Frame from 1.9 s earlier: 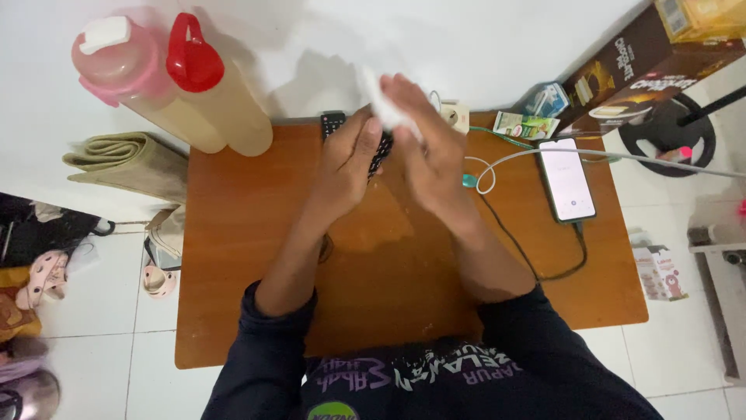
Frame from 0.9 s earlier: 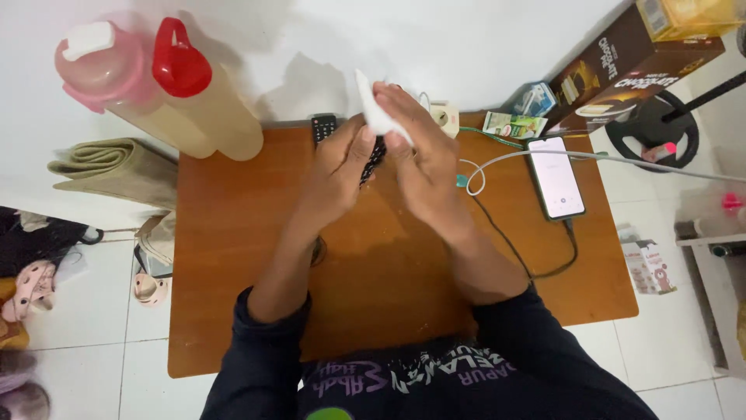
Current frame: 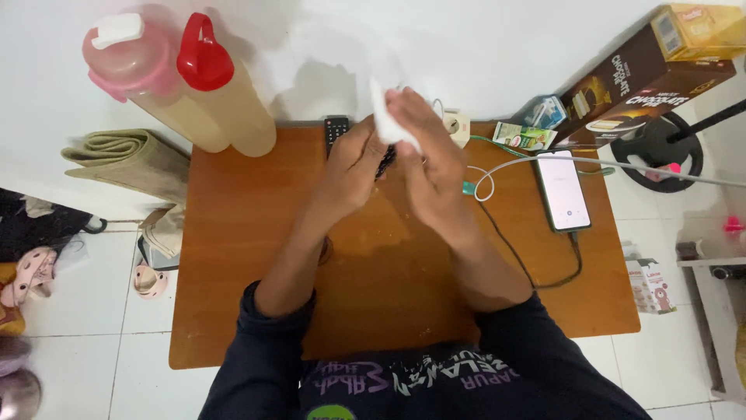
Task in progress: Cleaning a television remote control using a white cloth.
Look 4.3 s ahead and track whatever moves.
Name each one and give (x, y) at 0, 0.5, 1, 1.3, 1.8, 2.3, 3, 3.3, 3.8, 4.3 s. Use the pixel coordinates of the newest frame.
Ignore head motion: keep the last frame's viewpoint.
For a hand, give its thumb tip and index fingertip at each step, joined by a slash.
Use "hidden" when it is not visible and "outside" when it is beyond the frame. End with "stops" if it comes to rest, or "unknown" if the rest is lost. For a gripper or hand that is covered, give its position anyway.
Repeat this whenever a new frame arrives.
white cloth: (389, 121) (387, 115) (385, 123) (422, 98) (430, 110) (409, 126) (441, 129) (434, 141) (418, 143) (418, 143)
left hand: (383, 127)/(404, 116) (380, 130)/(405, 112) (383, 135)/(402, 122) (379, 126)/(406, 104) (370, 116)/(403, 99) (372, 116)/(409, 104) (368, 114)/(400, 98) (366, 113)/(398, 99) (378, 120)/(405, 100) (383, 124)/(403, 97)
right hand: (401, 138)/(389, 107) (397, 140)/(388, 110) (394, 148)/(386, 119) (433, 109)/(420, 85) (443, 120)/(428, 95) (413, 142)/(408, 135) (428, 131)/(446, 107) (422, 137)/(424, 124) (417, 137)/(412, 126) (408, 135)/(410, 126)

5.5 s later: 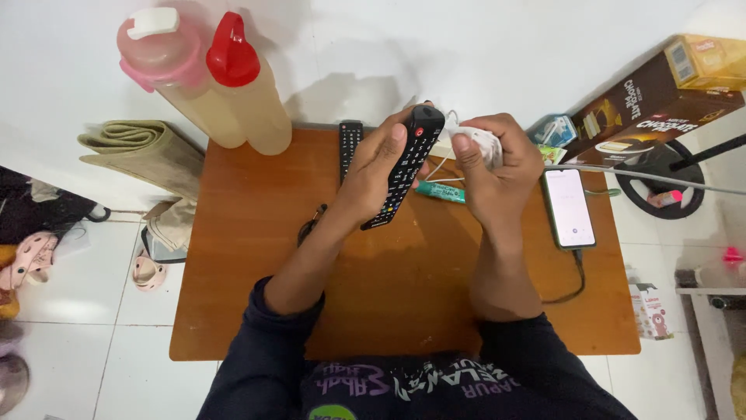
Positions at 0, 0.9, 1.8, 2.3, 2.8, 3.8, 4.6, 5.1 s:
black Samsung TV remote: (406, 163) (406, 163) (402, 165) (404, 164) (405, 163) (399, 160) (383, 168) (367, 174)
white cloth: (480, 144) (442, 157) (459, 145) (444, 157) (449, 150) (448, 142) (462, 121) (371, 126)
left hand: (398, 124)/(430, 107) (397, 125)/(426, 105) (384, 116)/(421, 101) (387, 117)/(424, 103) (390, 120)/(425, 102) (386, 118)/(416, 100) (364, 116)/(403, 108) (365, 127)/(377, 105)
right hand: (458, 132)/(464, 129) (432, 149)/(435, 139) (442, 133)/(451, 127) (430, 151)/(431, 142) (437, 140)/(442, 133) (439, 138)/(444, 128) (444, 116)/(455, 117) (388, 140)/(361, 113)

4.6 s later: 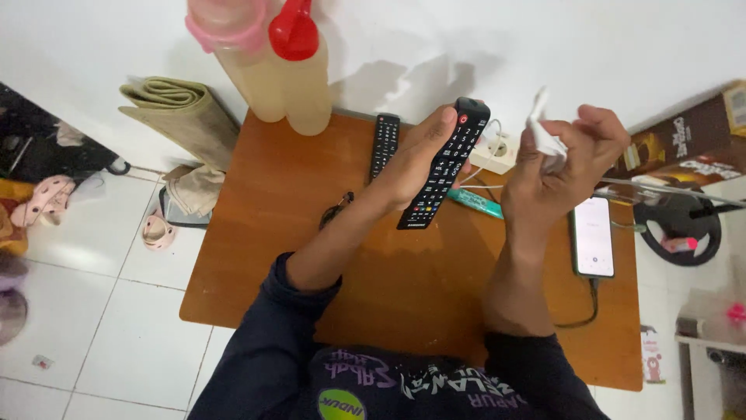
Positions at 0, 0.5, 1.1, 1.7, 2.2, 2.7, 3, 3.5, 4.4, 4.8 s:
black Samsung TV remote: (446, 165) (428, 167) (382, 102) (421, 122) (438, 153) (438, 147) (440, 139) (428, 118) (544, 76) (604, 90)
white cloth: (545, 134) (454, 120) (403, 118) (452, 197) (468, 106) (443, 91) (440, 81) (396, 78) (495, 150) (529, 174)
left hand: (445, 108)/(477, 109) (441, 120)/(453, 102) (352, 72)/(383, 50) (392, 74)/(428, 59) (436, 97)/(458, 100) (437, 81)/(458, 76) (446, 80)/(407, 34) (414, 77)/(382, 30) (503, 165)/(510, 109) (513, 195)/(541, 145)
right hand: (526, 125)/(540, 128) (463, 138)/(452, 104) (422, 150)/(402, 108) (487, 215)/(454, 181) (439, 152)/(465, 102) (473, 144)/(485, 111) (433, 166)/(433, 131) (413, 170)/(447, 108) (525, 122)/(556, 88) (617, 120)/(592, 97)

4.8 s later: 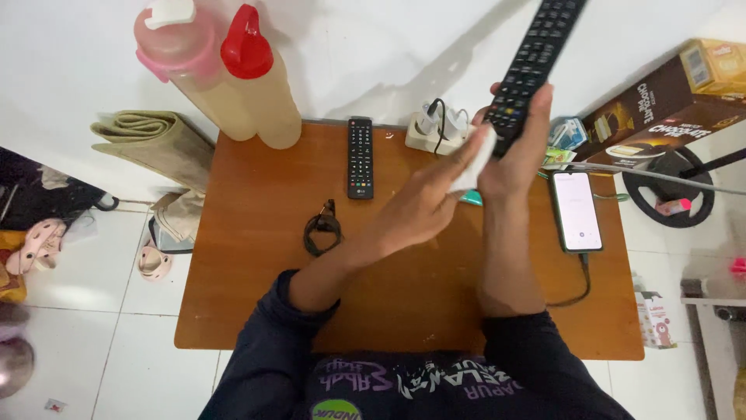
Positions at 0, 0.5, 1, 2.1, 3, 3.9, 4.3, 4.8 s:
black Samsung TV remote: (532, 66) (550, 78) (575, 84) (398, 127) (405, 123) (395, 124) (414, 121) (493, 91)
white cloth: (476, 162) (476, 150) (488, 148) (390, 66) (413, 78) (387, 68) (411, 83) (464, 127)
left hand: (467, 184)/(478, 132) (477, 180)/(480, 137) (479, 184)/(484, 140) (356, 109)/(381, 118) (370, 126)/(394, 138) (340, 111)/(365, 85) (364, 147)/(381, 153) (457, 162)/(458, 120)
right hand: (548, 94)/(523, 75) (550, 117)/(540, 88) (561, 135)/(563, 105) (410, 146)/(409, 130) (397, 158)/(416, 103) (403, 164)/(412, 112) (420, 151)/(419, 99) (492, 120)/(515, 76)

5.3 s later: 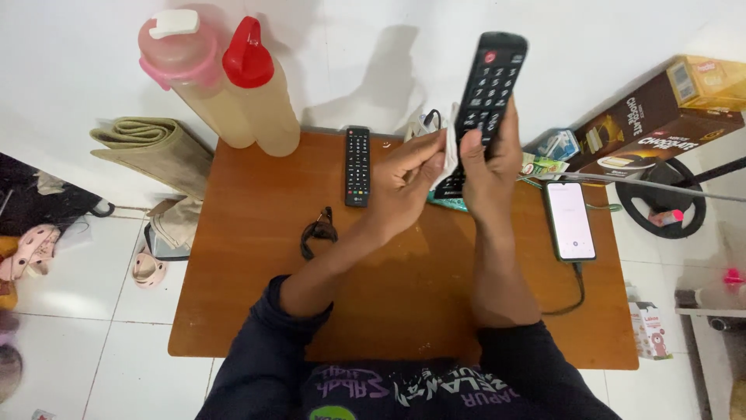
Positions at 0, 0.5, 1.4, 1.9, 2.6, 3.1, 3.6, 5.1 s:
black Samsung TV remote: (481, 114) (440, 135) (442, 135) (447, 133) (421, 149) (458, 131) (485, 118) (445, 138)
white cloth: (446, 152) (413, 141) (417, 143) (426, 152) (385, 116) (431, 165) (438, 195) (420, 160)
left hand: (440, 158)/(447, 132) (409, 135)/(418, 114) (410, 135)/(418, 118) (418, 140)/(423, 125) (378, 113)/(390, 97) (429, 156)/(435, 143) (442, 183)/(446, 174) (416, 146)/(422, 138)
right hand: (470, 128)/(496, 85) (439, 145)/(457, 94) (438, 144)/(456, 91) (442, 138)/(462, 86) (421, 160)/(428, 109) (454, 137)/(474, 91) (480, 124)/(505, 83) (439, 145)/(456, 96)

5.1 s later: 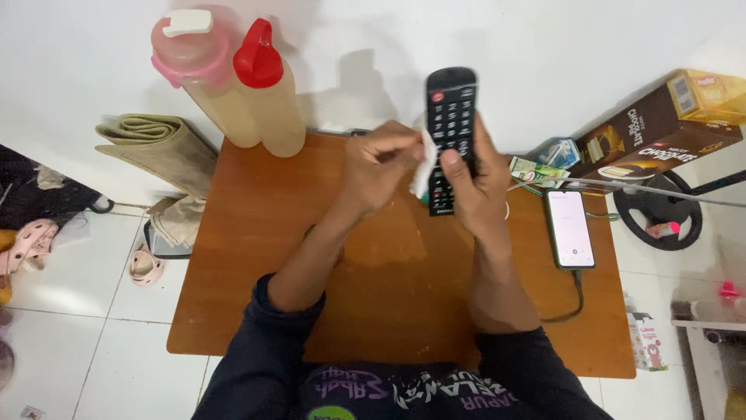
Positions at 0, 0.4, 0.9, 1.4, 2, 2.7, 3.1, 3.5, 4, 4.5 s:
black Samsung TV remote: (450, 142) (504, 124) (487, 126) (440, 142) (424, 149) (481, 129) (435, 141) (424, 148) (456, 131) (419, 151)
white cloth: (424, 163) (445, 197) (443, 189) (417, 160) (400, 148) (435, 193) (413, 160) (401, 159) (428, 179) (395, 149)
left hand: (421, 150)/(427, 142) (449, 188)/(455, 176) (445, 177)/(448, 163) (414, 144)/(420, 132) (398, 131)/(403, 122) (440, 180)/(441, 170) (408, 144)/(412, 132) (399, 144)/(402, 132) (424, 165)/(428, 162) (393, 134)/(398, 123)
right hand: (444, 150)/(461, 102) (499, 129)/(524, 93) (485, 133)/(511, 96) (435, 149)/(454, 99) (420, 159)/(434, 109) (491, 135)/(505, 98) (445, 144)/(452, 100) (431, 149)/(438, 110) (466, 132)/(478, 97) (422, 153)/(429, 116)

